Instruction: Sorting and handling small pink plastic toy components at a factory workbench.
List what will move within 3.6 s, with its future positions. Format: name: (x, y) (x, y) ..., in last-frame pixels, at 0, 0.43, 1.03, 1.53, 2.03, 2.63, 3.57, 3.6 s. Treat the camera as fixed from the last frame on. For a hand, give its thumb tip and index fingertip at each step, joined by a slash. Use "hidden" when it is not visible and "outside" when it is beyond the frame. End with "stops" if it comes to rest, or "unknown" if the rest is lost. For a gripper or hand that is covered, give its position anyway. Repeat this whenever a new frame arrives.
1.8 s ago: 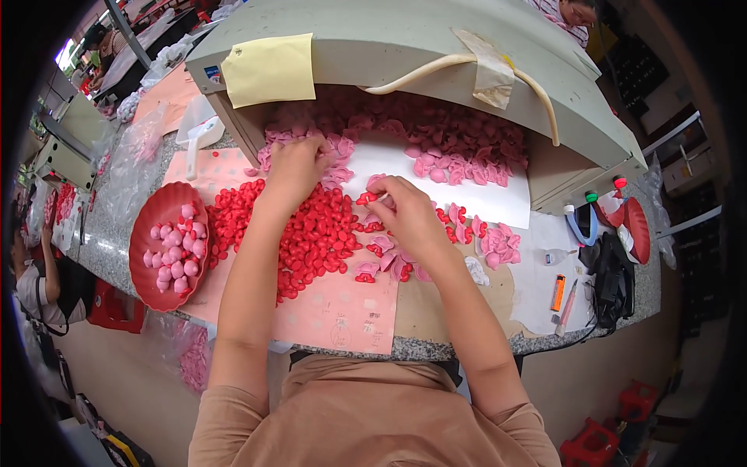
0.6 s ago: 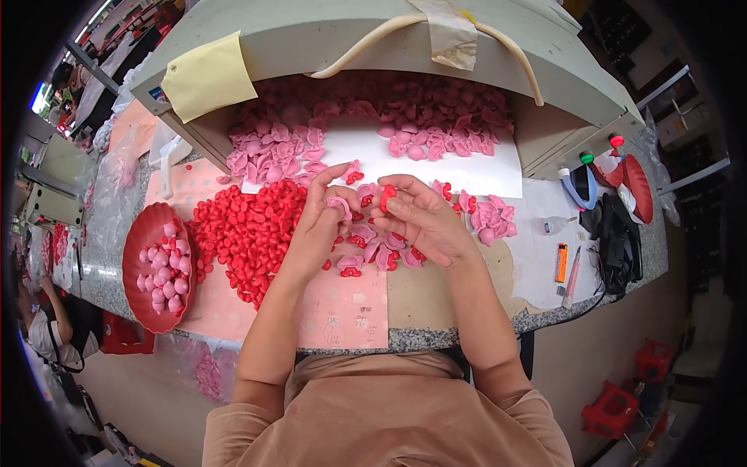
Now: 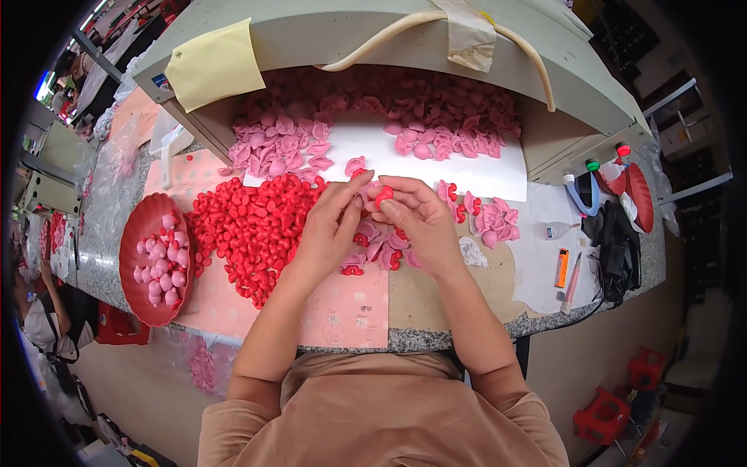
pink plastic shell piece: (370, 191) (360, 188) (361, 195) (368, 194) (370, 204) (373, 194) (376, 207) (377, 206)
left hand: (358, 203)/(364, 176) (360, 197)/(361, 174) (358, 203)/(359, 181) (367, 203)/(365, 192) (365, 205)/(356, 205) (367, 201)/(358, 203) (366, 205)/(365, 218) (367, 206)/(364, 218)
right hand: (387, 205)/(381, 181) (380, 210)/(377, 184) (381, 212)/(376, 188) (381, 205)/(375, 186) (380, 208)/(371, 198) (383, 202)/(375, 191) (374, 219)/(374, 232) (373, 219)/(373, 233)

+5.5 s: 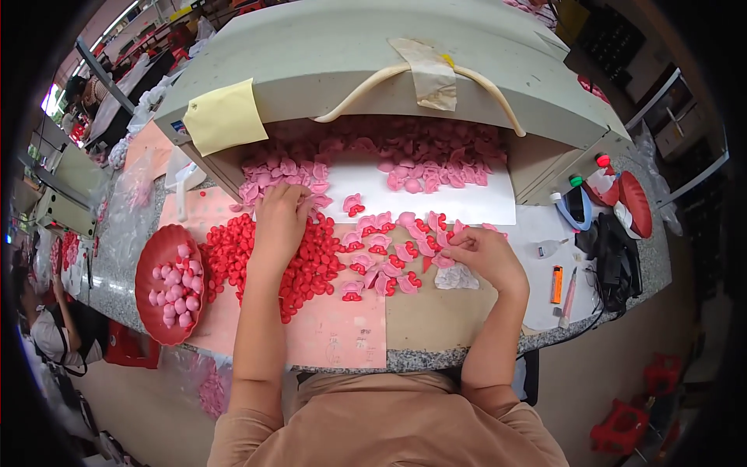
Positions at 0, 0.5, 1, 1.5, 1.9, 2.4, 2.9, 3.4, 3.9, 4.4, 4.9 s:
pink plastic shell piece: hidden hidden hidden (310, 228) (322, 232) (313, 221) (336, 221) (337, 225) (343, 227) (345, 225) (346, 236)
red plastic bow: hidden hidden hidden (324, 219) (335, 226) (357, 219) (351, 221) (349, 226) (354, 231) (356, 229) (357, 243)
left hand: (311, 201)/(306, 195) (304, 176)/(304, 172) (294, 205)/(300, 209) (330, 224)/(329, 220) (333, 235)/(334, 202) (323, 223)/(320, 200) (333, 226)/(336, 211) (334, 228)/(332, 231) (339, 230)/(335, 238) (340, 228)/(337, 236) (335, 236)/(337, 249)
right hand: (449, 253)/(455, 250) (343, 228)/(339, 223) (336, 223)/(327, 208) (344, 234)/(342, 218) (347, 236)/(344, 216) (363, 227)/(354, 208) (357, 233)/(351, 211) (350, 237)/(348, 219) (352, 240)/(346, 229) (353, 236)/(346, 224) (345, 252)/(343, 249)

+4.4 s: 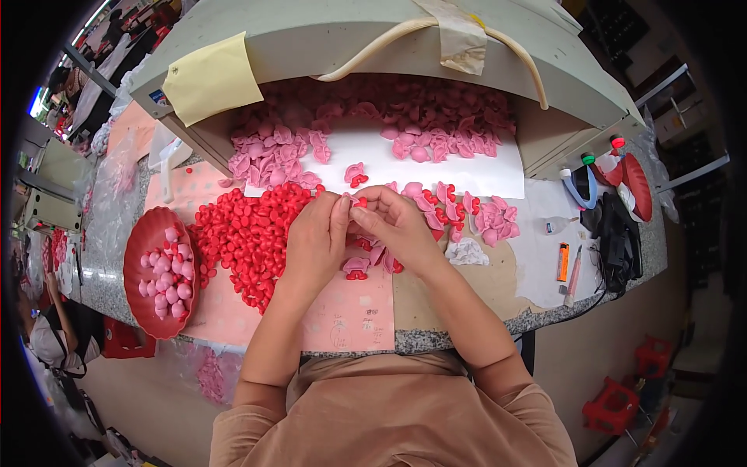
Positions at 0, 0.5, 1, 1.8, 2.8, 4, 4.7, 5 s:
pink plastic shell piece: (349, 200) (351, 212) (351, 211) (458, 234) hidden hidden hidden hidden
red plastic bow: (361, 203) (363, 219) (365, 215) hidden hidden hidden hidden hidden
pink plastic shell piece: hidden hidden hidden hidden (368, 190) (299, 193) (333, 208) (333, 204)
red plastic bow: hidden hidden hidden hidden hidden (322, 178) (359, 194) (343, 205)
left hand: (344, 203)/(340, 211) (339, 213)/(341, 227) (342, 215)/(345, 227) (400, 200)/(411, 185) (355, 181)/(371, 184) (285, 188)/(297, 178) (326, 202)/(333, 194) (328, 207)/(332, 199)
right hand: (358, 211)/(350, 198) (351, 230)/(347, 225) (357, 222)/(356, 233) (447, 250)/(453, 230) (384, 194)/(381, 184) (326, 193)/(330, 177) (365, 201)/(358, 182) (350, 213)/(343, 197)

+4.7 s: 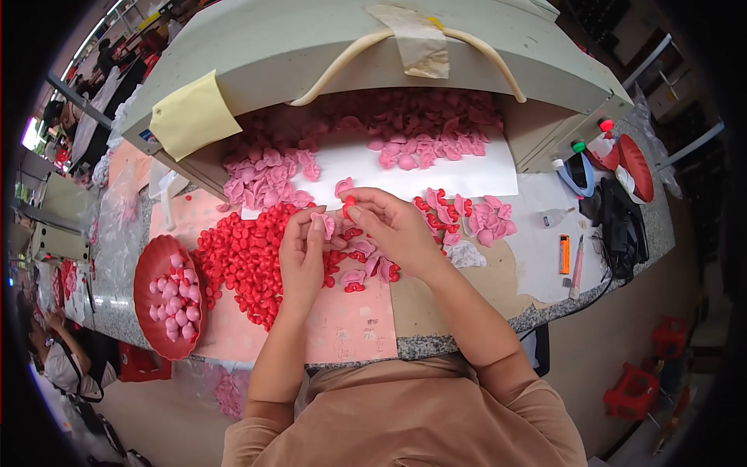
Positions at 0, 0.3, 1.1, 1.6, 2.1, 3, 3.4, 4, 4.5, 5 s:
pink plastic shell piece: (324, 224) (324, 220) (322, 239) (321, 249) (321, 246) (426, 201) hidden hidden hidden hidden
red plastic bow: (348, 208) (334, 220) (336, 237) (336, 251) (336, 248) hidden hidden hidden hidden hidden
red plastic bow: hidden hidden hidden hidden hidden hidden hidden (376, 177) (388, 183) (356, 212)
left hand: (317, 219)/(324, 210) (320, 223)/(323, 215) (316, 237)/(321, 252) (313, 249)/(323, 263) (312, 245)/(323, 262) (285, 195)/(284, 188) (308, 175)/(304, 164) (314, 176)/(313, 164) (336, 200)/(342, 187) (341, 210)/(339, 193)
right hand: (353, 214)/(346, 197) (341, 228)/(333, 212) (334, 251)/(338, 244) (331, 266)/(341, 266) (330, 262)/(340, 264) (408, 212)/(418, 206) (331, 217)/(326, 212) (371, 192)/(373, 181) (387, 193)/(379, 173) (359, 219)/(349, 202)

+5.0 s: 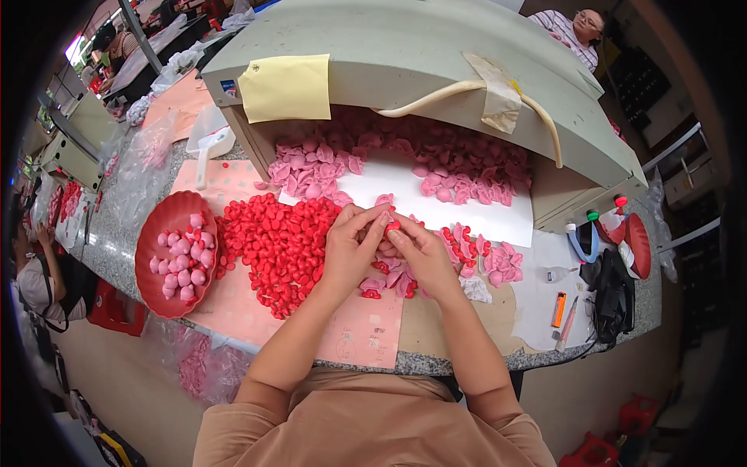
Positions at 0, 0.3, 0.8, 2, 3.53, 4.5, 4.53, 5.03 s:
pink plastic shell piece: (386, 217) (390, 230) (382, 229) (388, 237) (388, 241) hidden hidden hidden
red plastic bow: (392, 226) (400, 225) (393, 236) (399, 243) (400, 245) hidden hidden hidden
left hand: (381, 221)/(382, 205) (385, 223)/(384, 217) (378, 229)/(372, 240) (381, 235)/(377, 247) (383, 246)/(374, 257) (423, 154)/(414, 145) (423, 154)/(411, 146) (304, 180)/(312, 174)
right hand: (394, 233)/(386, 215) (398, 231)/(391, 218) (388, 243)/(389, 246) (390, 250)/(390, 250) (392, 254)/(392, 259) (450, 233)/(451, 225) (447, 232)/(448, 224) (361, 246)/(359, 229)

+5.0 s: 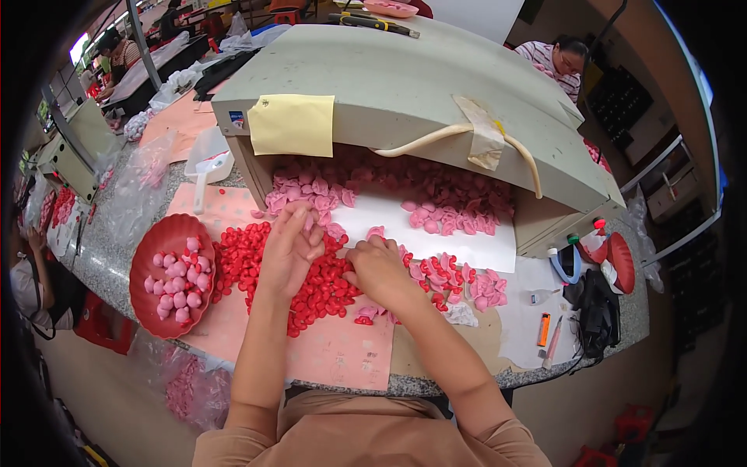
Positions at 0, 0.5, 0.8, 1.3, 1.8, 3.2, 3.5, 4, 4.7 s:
pink plastic shell piece: (309, 219) (363, 255) hidden hidden hidden (358, 257) (358, 255) (365, 264) (358, 268)
red plastic bow: hidden (380, 254) (375, 267) (378, 272) (376, 270) (388, 265) (384, 266) (378, 268) (366, 268)
left hand: (300, 212)/(308, 206) (364, 253)/(373, 274) (369, 259)/(374, 275) (361, 268)/(369, 288) (365, 259)/(375, 277) (350, 254)/(362, 243) (353, 250)/(364, 242) (365, 269)/(367, 254) (358, 270)/(359, 261)
right hand: (350, 275)/(347, 259) (380, 265)/(376, 250) (376, 274)/(372, 253) (382, 285)/(369, 267) (382, 278)/(374, 261) (392, 272)/(384, 254) (387, 271)/(380, 254) (378, 275)/(372, 261) (367, 276)/(362, 268)

